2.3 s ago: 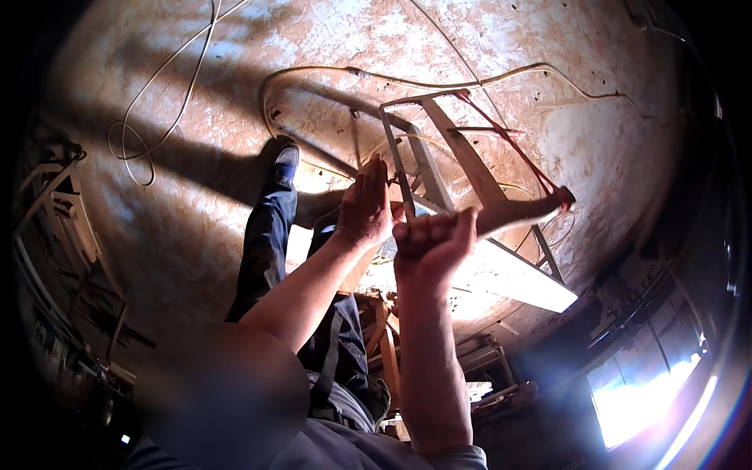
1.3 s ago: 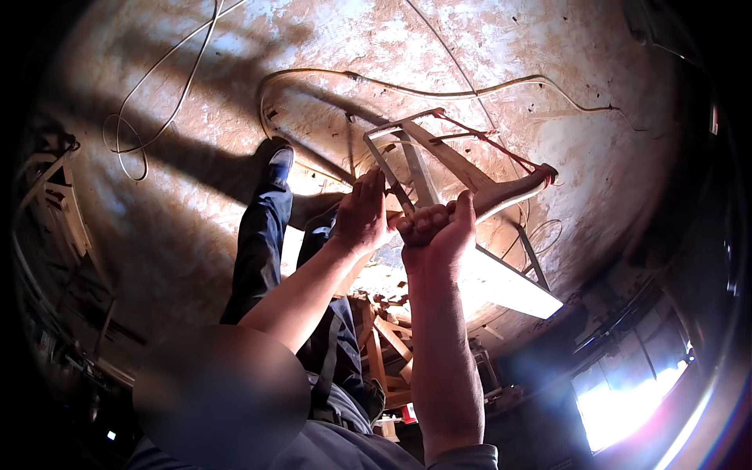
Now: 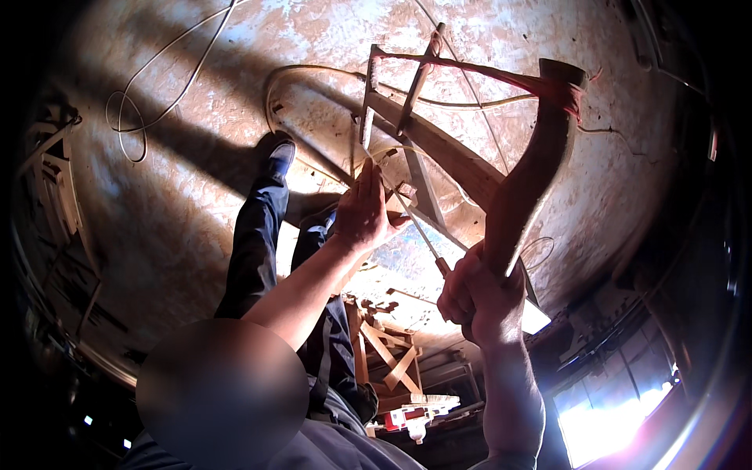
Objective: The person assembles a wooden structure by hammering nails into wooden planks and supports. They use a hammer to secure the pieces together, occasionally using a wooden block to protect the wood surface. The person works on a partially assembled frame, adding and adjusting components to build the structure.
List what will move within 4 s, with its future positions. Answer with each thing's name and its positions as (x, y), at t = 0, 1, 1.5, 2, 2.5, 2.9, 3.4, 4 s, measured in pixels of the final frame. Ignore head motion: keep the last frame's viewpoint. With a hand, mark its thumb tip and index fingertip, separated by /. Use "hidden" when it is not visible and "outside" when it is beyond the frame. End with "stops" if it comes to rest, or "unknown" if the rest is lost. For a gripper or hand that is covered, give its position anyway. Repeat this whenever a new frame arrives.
wooden frame saw with red cord: (452, 159) (567, 169) (560, 257) (525, 256) (492, 226) (484, 220) (481, 225) (487, 232)
short wooden strip with tenons: (369, 244) (387, 214) (372, 209) (379, 221) (387, 235) (389, 238) (390, 242) (390, 244)
left hand: (402, 217)/(376, 165) (404, 214)/(389, 183) (401, 279)/(419, 262) (363, 183)/(337, 141) (370, 200)/(363, 163) (371, 200)/(370, 166) (375, 206)/(374, 175) (375, 205)/(374, 175)
right hand: (464, 254)/(465, 275) (545, 329)/(534, 310) (519, 380)/(508, 362) (498, 378)/(481, 364) (483, 366)/(458, 351) stops

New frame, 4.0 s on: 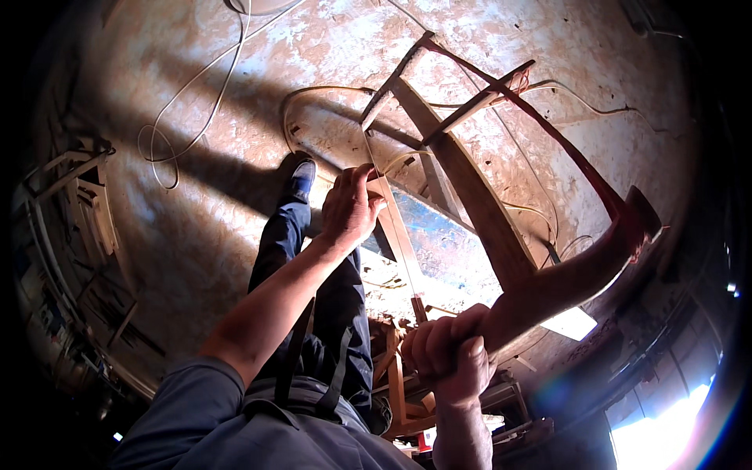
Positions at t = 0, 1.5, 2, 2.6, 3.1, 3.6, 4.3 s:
wooden frame saw with red cord: (464, 176) (454, 156) (437, 145) (409, 116) (398, 108) (495, 30) (554, 185)
short wooden strip with tenons: (398, 235) (390, 222) (390, 223) (383, 204) (389, 207) (406, 199) (379, 202)
left hand: (380, 199)/(371, 165) (426, 239)/(439, 212) (429, 241)/(444, 213) (422, 220)/(445, 204) (436, 230)/(431, 219) (428, 247)/(452, 226) (381, 208)/(384, 184)
right hand: (478, 338)/(453, 328) (451, 295)/(435, 309) (420, 246)/(415, 270) (385, 178)/(382, 208) (380, 150)/(372, 177) (562, 176)/(515, 169) (546, 340)/(525, 318)

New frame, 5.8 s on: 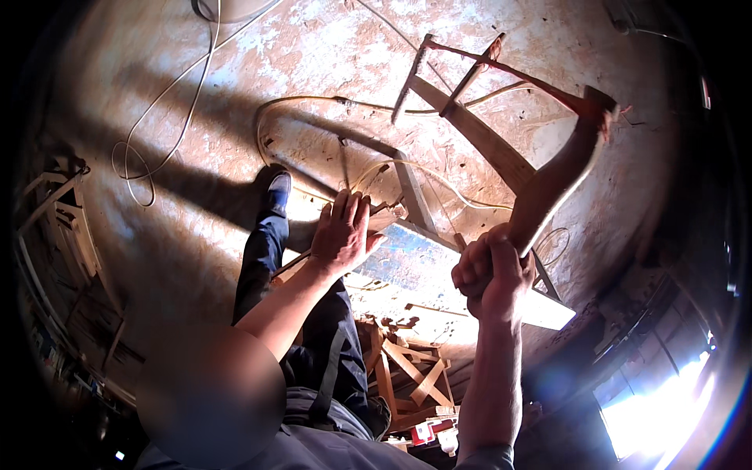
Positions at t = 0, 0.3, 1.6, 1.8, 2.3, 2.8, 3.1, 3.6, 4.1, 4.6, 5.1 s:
wooden frame saw with red cord: (491, 147) (448, 158) hidden hidden hidden hidden hidden hidden hidden hidden hidden
short wooden strip with tenons: (341, 239) (304, 224) (188, 393) (179, 401) (114, 419) (111, 422) (102, 404) (78, 362) (88, 358) (91, 368) (99, 385)
black claw hammer: hidden hidden hidden hidden (82, 357) (82, 357) (82, 357) (82, 357) (85, 358) (88, 366) (94, 383)
wide wooden panel: hidden hidden hidden (82, 349) (82, 349) (82, 349) (82, 349) (82, 349) (88, 354) (91, 336) (88, 338)
left hand: (377, 234)/(365, 198) (336, 216)/(326, 184) (216, 386)/(195, 370) (191, 406)/(173, 392) (118, 420)/(109, 418) (105, 421)/(104, 419) (100, 411)/(97, 405) (96, 388)/(94, 383) (82, 356)/(79, 353) (81, 340)/(81, 335) (78, 344)/(79, 337)
right hand: (491, 228)/(482, 249) (449, 222)/(460, 224) (221, 381)/(219, 381) (187, 350)/(195, 348) (135, 286)/(136, 281) (118, 408)/(113, 402) (113, 404)/(110, 400) (83, 368)/(81, 361) (90, 363)/(88, 356) (94, 373)/(94, 368) (102, 388)/(101, 385)

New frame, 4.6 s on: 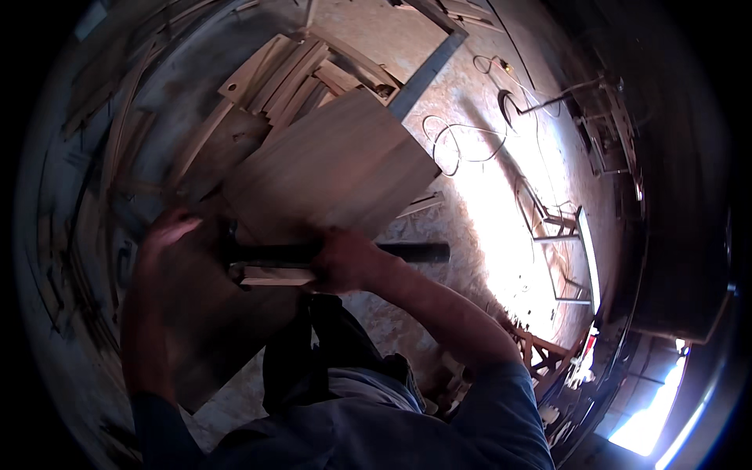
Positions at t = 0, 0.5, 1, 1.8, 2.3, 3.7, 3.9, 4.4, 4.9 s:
short wooden strip with tenons: (288, 276) (411, 295) (440, 314) (464, 352) (462, 357) (465, 351) (461, 349) (448, 345) (458, 345)
black claw hammer: (329, 253) (405, 282) (439, 318) (465, 354) (463, 356) (463, 350) (459, 348) (448, 344) (458, 340)
wide wooden panel: (282, 229) (276, 224) (237, 237) (244, 246) (233, 252) (242, 261) (243, 264) stops
left hand: (198, 221)/(197, 217) (189, 218)/(192, 212) (144, 217)/(143, 219) (159, 242)/(130, 229) (142, 253)/(119, 253) (174, 272)/(139, 272) (175, 276)/(140, 273) (172, 280)/(138, 281) (170, 280)/(141, 272)
right hand: (314, 288)/(325, 273) (392, 315)/(392, 305) (439, 311)/(433, 311) (469, 349)/(460, 343) (462, 355)/(455, 348) (467, 350)/(460, 339) (463, 347)/(456, 337) (446, 346)/(439, 337) (454, 347)/(448, 332)

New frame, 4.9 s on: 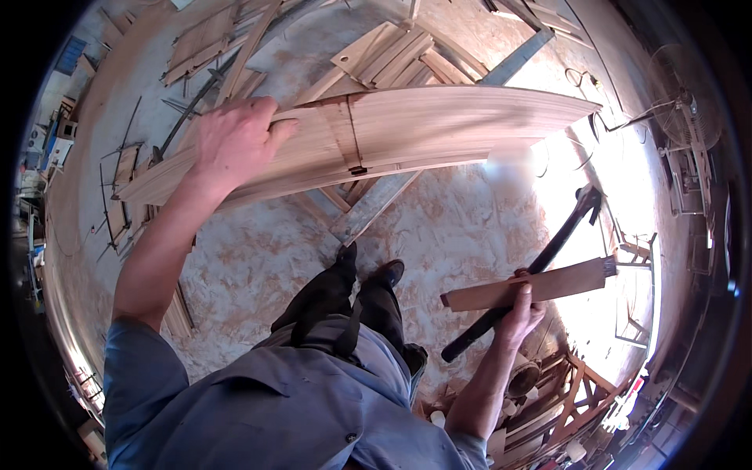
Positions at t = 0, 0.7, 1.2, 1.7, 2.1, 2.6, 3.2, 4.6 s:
short wooden strip with tenons: (529, 287) (335, 23) (280, 31) (235, 58) (237, 62) (234, 46) (236, 30) (289, 74)
black claw hammer: (531, 273) (359, 61) (371, 81) (452, 77) (365, 99) (474, 80) (449, 60) (427, 59)
wide wooden panel: (355, 137) (329, 149) (338, 148) (355, 143) (358, 145) (354, 147) (364, 141) (368, 141)
left hand: (290, 124)/(265, 115) (317, 125)/(322, 90) (306, 129)/(313, 102) (251, 98)/(264, 83) (244, 102)/(261, 87) (279, 83)/(286, 79) (290, 90)/(294, 74) (327, 128)/(320, 101)
right hand: (525, 285)/(521, 274) (303, 75)/(311, 56) (307, 34)/(325, 17) (404, 105)/(413, 95) (329, 146)/(336, 132) (469, 127)/(483, 127) (447, 94)/(462, 87) (445, 101)/(461, 94)

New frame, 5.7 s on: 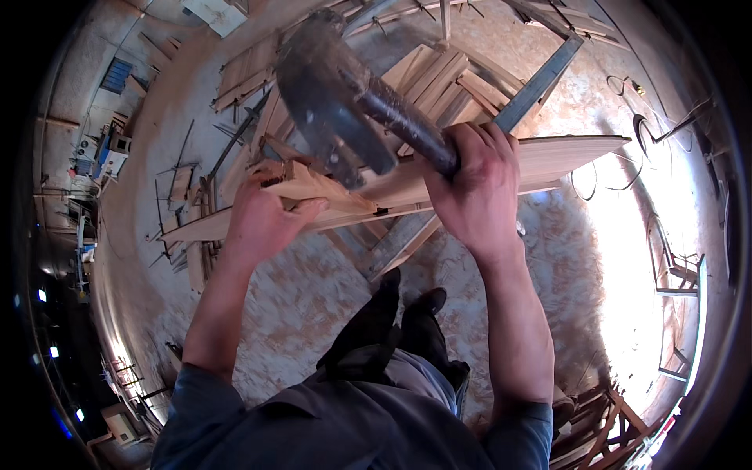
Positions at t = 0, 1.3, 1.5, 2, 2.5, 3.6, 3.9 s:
short wooden strip with tenons: (317, 190) (343, 186) (349, 190) (342, 186) stops
black claw hammer: (394, 117) (445, 214) (611, 252) (598, 261) (595, 247) (588, 254) (589, 262)
wide wooden panel: (382, 194) (347, 195) (362, 189) (389, 179) (364, 188) stops
left hand: (321, 205)/(305, 184) (336, 187)/(320, 167) (332, 193)/(318, 173) (318, 191)/(312, 165) (328, 192)/(318, 164) stops
right hand: (439, 164)/(446, 145) (438, 257)/(463, 236) (609, 248)/(599, 257) (608, 216)/(597, 229) (593, 207)/(587, 221) (589, 213)/(580, 222) (597, 224)/(590, 235)

